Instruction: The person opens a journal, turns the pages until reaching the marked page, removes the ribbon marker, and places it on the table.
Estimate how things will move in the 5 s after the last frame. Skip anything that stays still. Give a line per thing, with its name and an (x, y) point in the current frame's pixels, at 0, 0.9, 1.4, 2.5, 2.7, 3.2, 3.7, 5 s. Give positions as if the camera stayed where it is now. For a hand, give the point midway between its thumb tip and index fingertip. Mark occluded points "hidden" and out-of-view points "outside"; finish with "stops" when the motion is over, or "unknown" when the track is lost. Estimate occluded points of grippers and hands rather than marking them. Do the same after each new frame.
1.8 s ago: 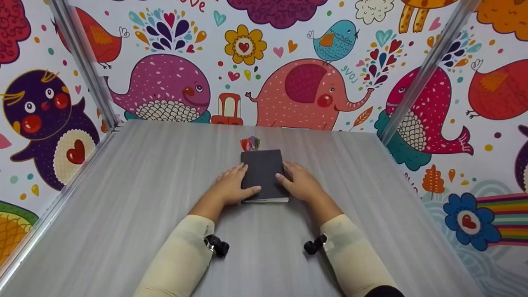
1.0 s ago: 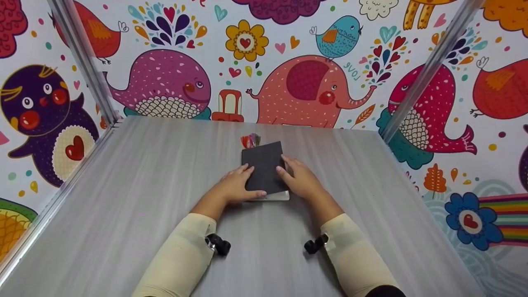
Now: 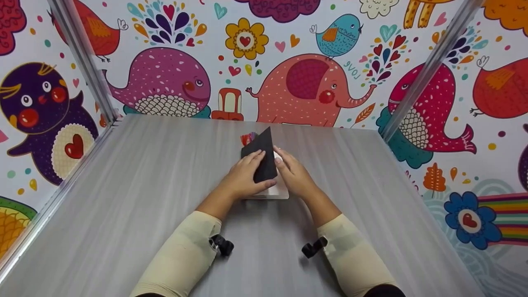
black-covered journal: (265, 171) (260, 172) (254, 173) (244, 172) stops
left hand: (271, 170) (259, 160) (244, 157) (224, 167) (228, 169) (234, 177) (234, 179) unknown
right hand: (274, 156) (269, 172) (265, 184) unknown

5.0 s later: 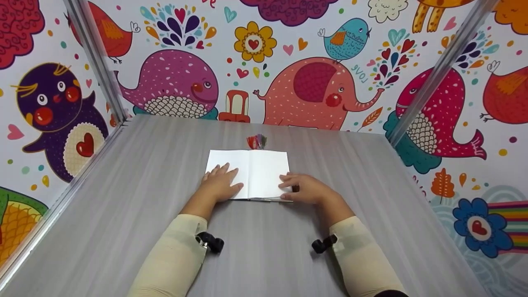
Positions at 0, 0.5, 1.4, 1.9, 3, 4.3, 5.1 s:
right hand: (279, 196) (282, 191) (274, 175) (271, 174) (275, 177) unknown

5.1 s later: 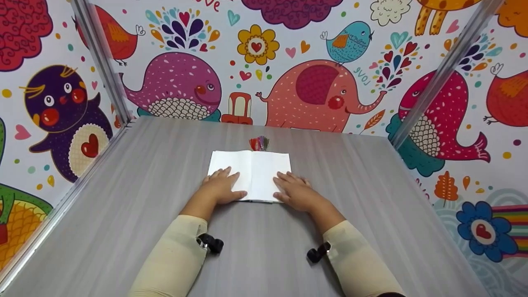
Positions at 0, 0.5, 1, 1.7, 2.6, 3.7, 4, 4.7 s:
right hand: (273, 190) (276, 195) (283, 194) (279, 182) (274, 179) (280, 178) (281, 178) (276, 186)

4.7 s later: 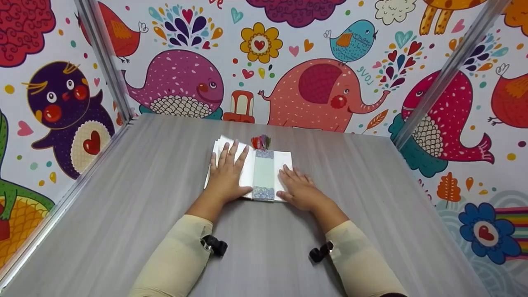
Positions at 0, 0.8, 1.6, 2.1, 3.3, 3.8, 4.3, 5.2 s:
pale green bookmark with red tassel: (264, 175) (264, 175) (264, 175) (261, 175) (279, 176) (282, 177) (282, 177) (289, 170)
left hand: (250, 172) (245, 181) (244, 185) unknown
right hand: (278, 185) (277, 187) (264, 176) (249, 177) (267, 180) (271, 176) (283, 172) (296, 166)

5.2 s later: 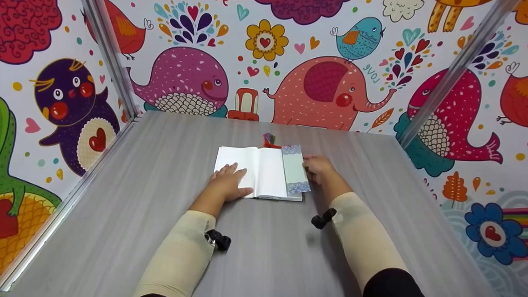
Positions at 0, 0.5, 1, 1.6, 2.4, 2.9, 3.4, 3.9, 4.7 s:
pale green bookmark with red tassel: (295, 168) (313, 167) (315, 175) stops
right hand: (301, 165) (320, 163) (322, 170) (318, 166) (287, 174) (280, 183) (280, 186) (282, 192) (284, 182)

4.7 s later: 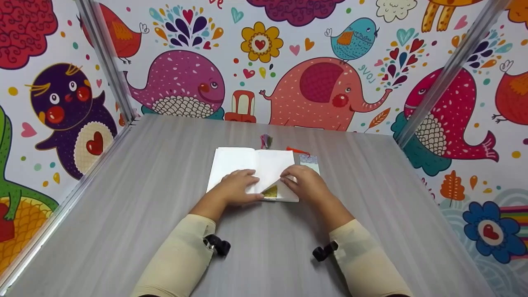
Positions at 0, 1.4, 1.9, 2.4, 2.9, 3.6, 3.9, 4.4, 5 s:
yellow bookmark with tassel: (271, 191) (271, 191) (271, 191) (271, 191) (271, 191) (271, 191) (271, 191) (263, 175) (267, 175)
left hand: (261, 191) (255, 171) (255, 171) (252, 173) (248, 181) unknown
right hand: (281, 183) (281, 176) (280, 186) (279, 188) (279, 188) (279, 187) (276, 182) (257, 177) (259, 180)

